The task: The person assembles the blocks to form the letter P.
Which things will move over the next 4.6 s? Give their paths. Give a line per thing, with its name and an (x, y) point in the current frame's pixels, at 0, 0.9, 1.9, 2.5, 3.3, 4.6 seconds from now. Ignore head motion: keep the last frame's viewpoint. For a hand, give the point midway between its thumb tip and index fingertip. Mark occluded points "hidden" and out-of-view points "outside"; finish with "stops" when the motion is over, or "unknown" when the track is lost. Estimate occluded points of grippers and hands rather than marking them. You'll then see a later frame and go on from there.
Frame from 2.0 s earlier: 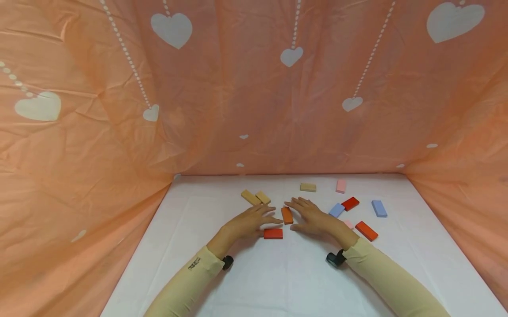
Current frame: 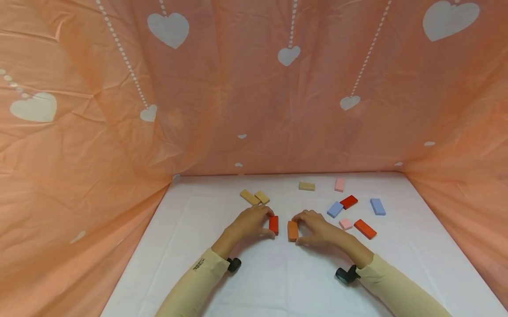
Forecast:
red rectangular block: (274, 225) (281, 224) (282, 225) (283, 230) (284, 233) (284, 237)
orange rectangular block: (293, 231) (289, 249) (288, 252) (285, 253) (285, 254) (286, 258)
right hand: (291, 233) (289, 252) (290, 254) (287, 254) (287, 255) (284, 246)

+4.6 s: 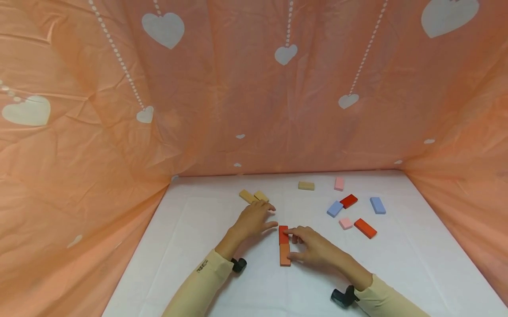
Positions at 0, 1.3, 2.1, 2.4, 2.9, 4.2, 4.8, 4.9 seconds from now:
tan wooden block: (261, 196) (262, 197) (273, 206) (276, 211) (281, 218) stops
left hand: (273, 218) (258, 198) (271, 208) (275, 213) (278, 221) (280, 222) (280, 220) (279, 217)

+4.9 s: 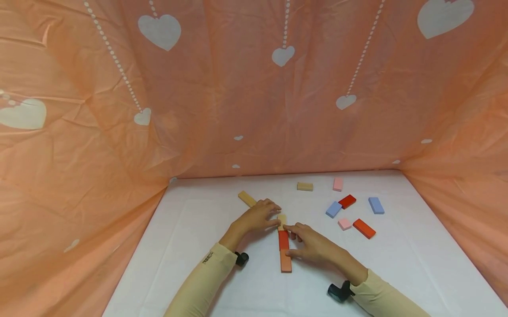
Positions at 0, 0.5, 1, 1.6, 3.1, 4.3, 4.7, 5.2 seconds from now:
long tan wooden block: (247, 199) (247, 199) (247, 199) (248, 199) (274, 203) (281, 204) stops
left hand: (278, 218) (262, 203) (246, 200) (245, 201) (271, 203) (277, 204) stops

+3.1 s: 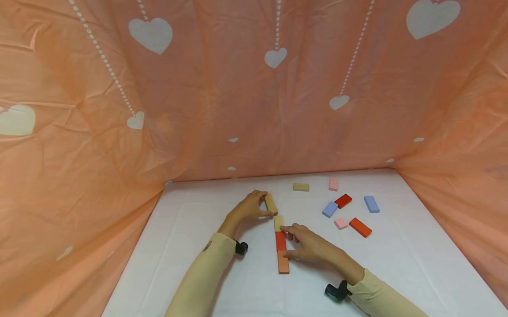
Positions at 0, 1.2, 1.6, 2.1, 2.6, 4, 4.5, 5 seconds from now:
left hand: (267, 204) (273, 206) (273, 206) (274, 205) (274, 220) (278, 227) stops
right hand: (279, 243) (278, 243) (278, 243) (279, 242) (286, 226) (295, 188) stops

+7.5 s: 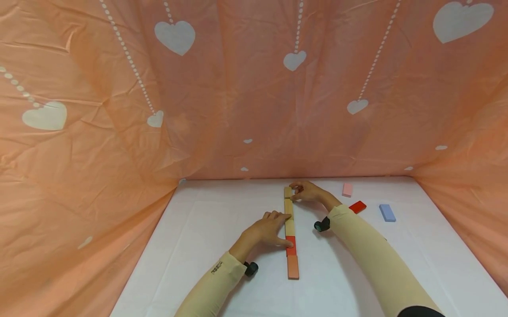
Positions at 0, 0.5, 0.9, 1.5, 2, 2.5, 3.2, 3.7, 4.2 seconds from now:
light blue block: (341, 218) (341, 218) (341, 218) (341, 218) (341, 218) (341, 218) (343, 216) (342, 215) (332, 210)
right hand: (288, 194) (288, 193) (292, 191) (315, 195) (336, 212) (342, 219) (341, 214) (339, 216) (331, 210)

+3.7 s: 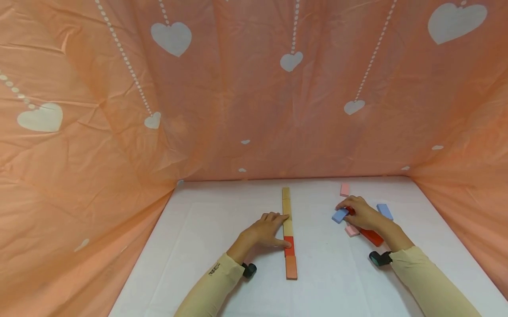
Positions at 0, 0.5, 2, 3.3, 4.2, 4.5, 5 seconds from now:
light blue block: (340, 215) (330, 210) (300, 191) stops
right hand: (337, 216) (329, 210) (300, 191) (297, 191) (305, 189) (316, 188) (337, 186)

